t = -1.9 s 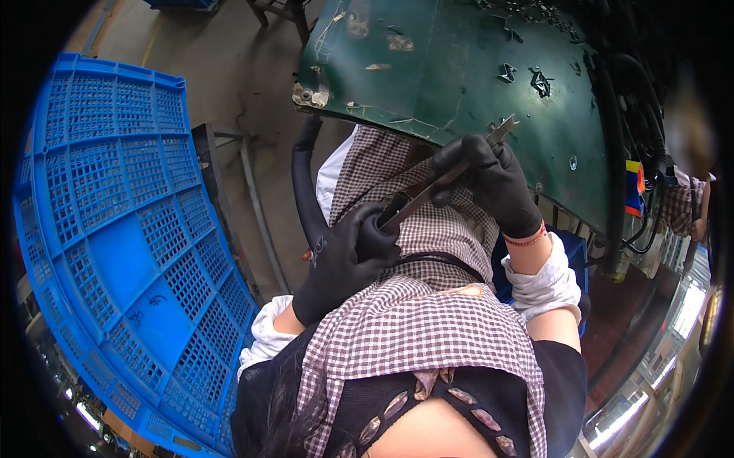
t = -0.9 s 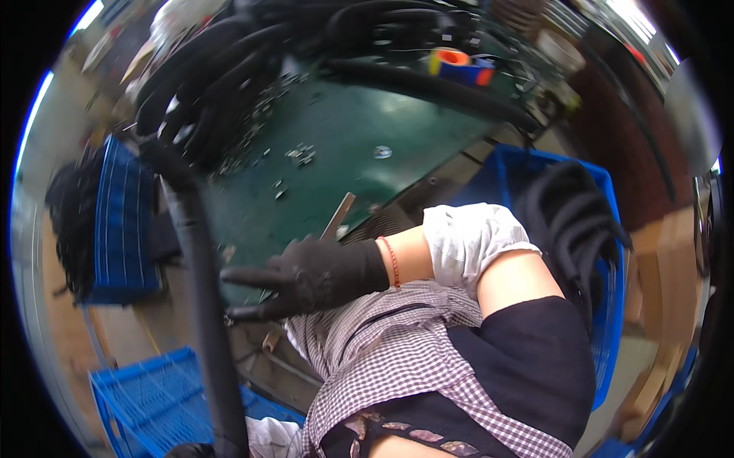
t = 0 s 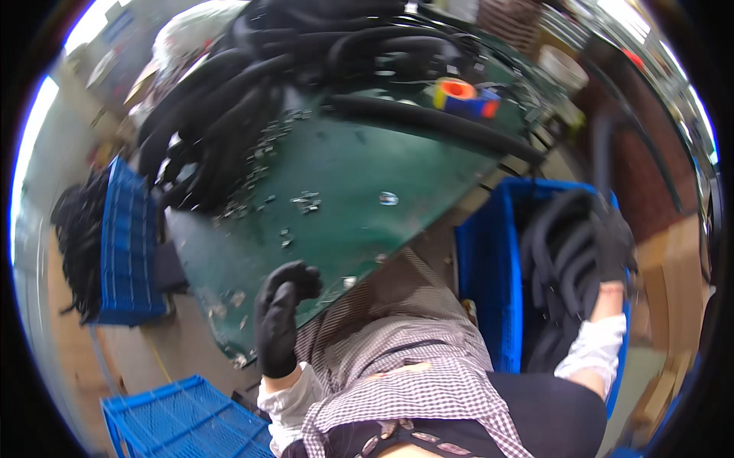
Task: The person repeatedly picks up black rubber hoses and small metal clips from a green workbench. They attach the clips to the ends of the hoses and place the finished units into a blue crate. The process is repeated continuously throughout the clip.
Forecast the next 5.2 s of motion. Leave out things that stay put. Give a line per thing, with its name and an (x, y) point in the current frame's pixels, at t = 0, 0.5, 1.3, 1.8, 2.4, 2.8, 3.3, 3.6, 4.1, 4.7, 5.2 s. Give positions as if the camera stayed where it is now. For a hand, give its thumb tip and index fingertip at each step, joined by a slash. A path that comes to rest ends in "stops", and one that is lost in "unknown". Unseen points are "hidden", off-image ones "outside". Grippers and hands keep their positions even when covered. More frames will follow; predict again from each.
flat metal insertion tool: (614, 223) (572, 197) (421, 147) (304, 130) (314, 329) (307, 377) (317, 366) (325, 394) (323, 379) (315, 351) (319, 369)
black foam-covered hose: (603, 189) (565, 229) hidden hidden hidden hidden hidden hidden hidden hidden hidden
black foam-covered hose: (189, 89) (189, 89) (177, 89) (38, 201) (270, 419) (270, 418) (252, 428) (252, 424) (265, 423) (263, 425) (285, 420)
small metal spring clip: hidden hidden hidden (293, 137) (298, 349) (315, 401) (299, 388) (304, 399) (310, 380) (311, 372) (331, 385)
left hand: (279, 289)/(295, 268) (241, 200)/(230, 190) (184, 107)/(165, 98) (44, 193)/(39, 171) (246, 402)/(250, 394) (342, 406)/(310, 387) (321, 399)/(305, 383) (329, 406)/(314, 389) (344, 394)/(325, 383) (343, 391)/(305, 380) (365, 399)/(332, 383)
right hand: (586, 211)/(592, 191) (561, 191)/(565, 186) (304, 130)/(308, 129) (290, 133)/(293, 138) (293, 330)/(298, 341) (307, 398)/(313, 401) (319, 390)/(308, 390) (327, 401)/(301, 407) (319, 402)/(328, 381) (321, 384)/(317, 370) (338, 391)/(338, 381)

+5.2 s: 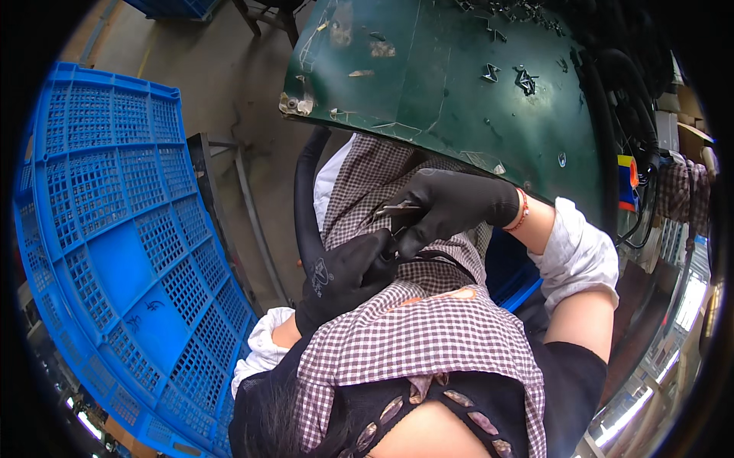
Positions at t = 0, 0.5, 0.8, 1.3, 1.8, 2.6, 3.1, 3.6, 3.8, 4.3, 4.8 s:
flat metal insertion tool: (404, 210) (396, 223) (394, 219) (486, 203) (388, 223) (470, 106) (515, 86) (408, 218) (405, 216) (392, 208) (420, 179)
black foam-covered hose: (307, 235) (310, 239) (309, 234) (307, 233) (314, 210) (310, 212) (307, 197) (304, 200) (301, 199) (282, 213) (297, 215)
small metal spring clip: (491, 76) (491, 76) (491, 76) (491, 76) (491, 76) (491, 76) (497, 80) (356, 219) (354, 222) (371, 216) (379, 194)
left hand: (388, 277)/(381, 232) (394, 283)/(389, 247) (394, 280)/(382, 237) (398, 281)/(386, 234) (392, 262)/(367, 205) (356, 241)/(342, 212) (356, 239)/(334, 184) (365, 245)/(369, 222) (359, 238)/(359, 217) (363, 236)/(363, 206) (372, 240)/(375, 224)
right hand: (404, 254)/(406, 240) (395, 264)/(402, 252) (393, 259)/(392, 229) (435, 236)/(440, 224) (382, 244)/(368, 217) (455, 113)/(458, 106) (501, 78)/(502, 73) (376, 245)/(371, 232) (373, 239)/(365, 217) (359, 234)/(369, 215) (385, 219)/(379, 194)

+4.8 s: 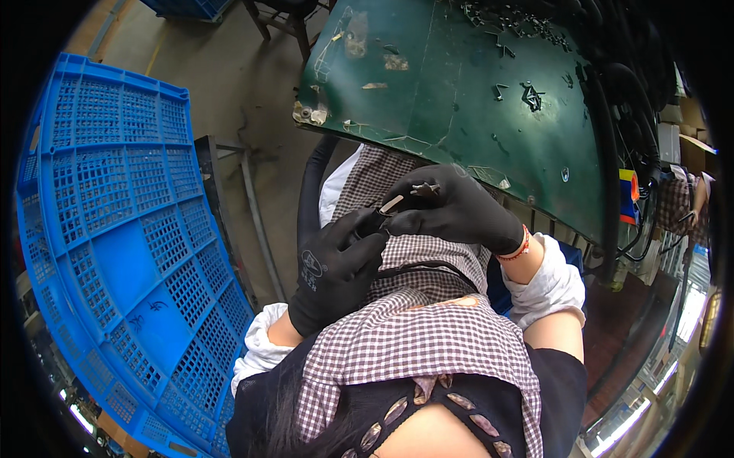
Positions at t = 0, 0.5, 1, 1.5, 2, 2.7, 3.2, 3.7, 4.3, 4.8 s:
flat metal insertion tool: (429, 192) (416, 205) (390, 213) (469, 213) (474, 223) (423, 171) (419, 158) (424, 180) (380, 181) (509, 94)
black foam-covered hose: (307, 223) (309, 225) (313, 227) (316, 232) (315, 238) (245, 305) (279, 331) (309, 287) (321, 211) (332, 195)
small metal spring clip: (390, 206) (389, 229) (388, 240) (388, 249) hidden hidden hidden hidden hidden hidden
left hand: (380, 250)/(383, 235) (379, 269)/(389, 254) (379, 270)/(388, 259) (392, 284)/(403, 262) (393, 296)/(408, 284) (206, 377)/(167, 347) (83, 344)/(76, 312) (228, 220)/(219, 209) (381, 248)/(368, 207) (365, 228)/(354, 188)
right hand: (394, 230)/(389, 206) (396, 246)/(396, 239) (380, 248)/(390, 247) (443, 241)/(437, 232) (437, 276)/(433, 273) (406, 190)/(398, 159) (388, 179)/(386, 171) (399, 192)/(404, 193) (365, 189)/(368, 193) (489, 97)/(503, 98)

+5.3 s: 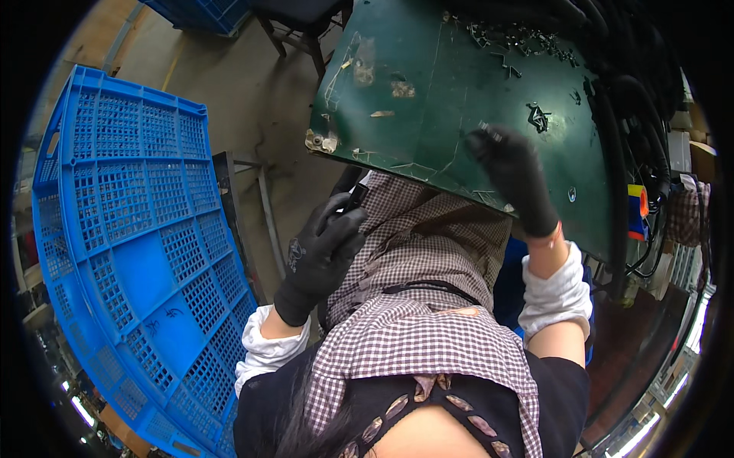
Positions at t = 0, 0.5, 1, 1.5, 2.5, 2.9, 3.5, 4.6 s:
flat metal insertion tool: (491, 135) (389, 249) (403, 241) (422, 217) (442, 227) (465, 224) (466, 227) (572, 337)
black foam-covered hose: (323, 218) (326, 219) (322, 222) (327, 227) (325, 235) (325, 239) (324, 243) (565, 277)
small metal spring clip: (473, 137) (378, 233) (386, 239) (400, 224) (389, 248) hidden hidden hidden
left hand: (364, 240)/(357, 216) (370, 253)/(372, 230) (378, 259)/(381, 237) (380, 271)/(372, 235) (375, 282)/(371, 255) (381, 288)/(379, 259) (382, 290)/(384, 263) (511, 153)/(508, 106)
right hand: (468, 148)/(471, 130) (373, 254)/(370, 207) (380, 262)/(380, 250) (398, 250)/(393, 229) (422, 240)/(418, 234) (431, 255)/(431, 252) (428, 266)/(430, 261) (560, 307)/(573, 305)

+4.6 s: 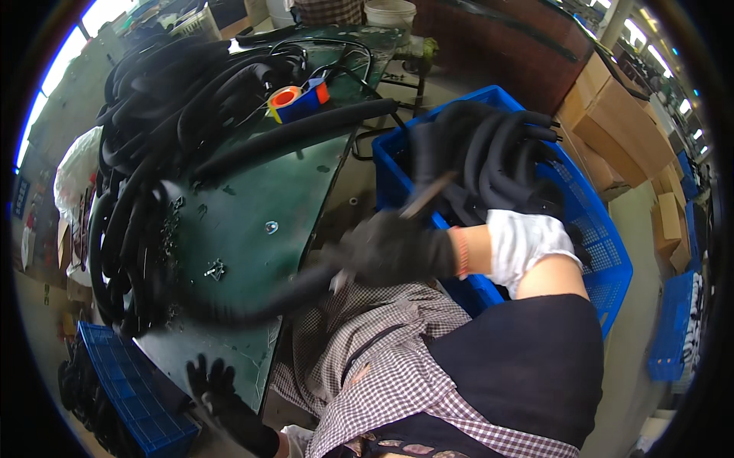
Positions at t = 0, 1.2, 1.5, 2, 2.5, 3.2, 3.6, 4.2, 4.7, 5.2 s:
flat metal insertion tool: (392, 231) (251, 199) (219, 191) (230, 183) (222, 191) (281, 419) (299, 416) (291, 411) (303, 404) (301, 400)
black foam-covered hose: hidden (89, 251) (89, 257) (64, 270) (132, 442) (318, 449) (309, 451) (284, 449) (289, 449) (296, 448)
small metal spring clip: hidden hidden hidden (209, 194) (211, 199) (284, 433) (300, 428) (294, 425) (301, 416) (306, 413)
left hand: (204, 396)/(192, 365) (148, 299)/(134, 293) (98, 280)/(82, 278) (78, 281)/(73, 283) (152, 450)/(154, 439) (336, 448)/(334, 429) (335, 418)/(301, 426) (310, 420)/(292, 418) (313, 419)/(295, 420) (321, 416)/(304, 417)
right hand: (347, 272)/(344, 254) (244, 201)/(243, 197) (219, 191)/(216, 187) (210, 192)/(212, 185) (217, 202)/(219, 192) (291, 436)/(289, 434) (304, 427)/(300, 423) (301, 431)/(297, 428) (309, 423)/(310, 412) (312, 421)/(305, 412)

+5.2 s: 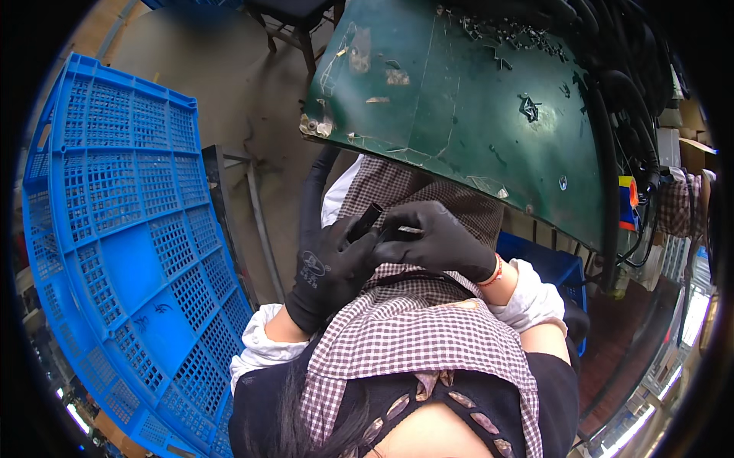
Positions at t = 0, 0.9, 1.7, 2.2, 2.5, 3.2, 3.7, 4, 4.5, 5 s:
flat metal insertion tool: (411, 230) (394, 223) (439, 223) (451, 215) (448, 219) (478, 178) (387, 175) (382, 223) (541, 109) (547, 101)
black foam-covered hose: (310, 218) (309, 231) (310, 232) (309, 239) (308, 236) (296, 234) (264, 327) (309, 256) (331, 199) (333, 198)
left hand: (377, 252)/(378, 231) (373, 277)/(383, 269) (363, 274)/(376, 259) (371, 279)/(381, 265) (376, 282)/(386, 270) (325, 262)/(334, 250) (92, 342)/(83, 326) (225, 240)/(205, 205) (343, 242)/(326, 198) (352, 241)/(357, 208)
right hand: (379, 248)/(379, 227) (386, 251)/(395, 251) (415, 243)/(413, 238) (408, 249)/(421, 252) (410, 253)/(425, 258) (435, 209)/(427, 202) (375, 196)/(366, 171) (371, 230)/(369, 211) (521, 107)/(529, 105) (532, 110)/(527, 94)

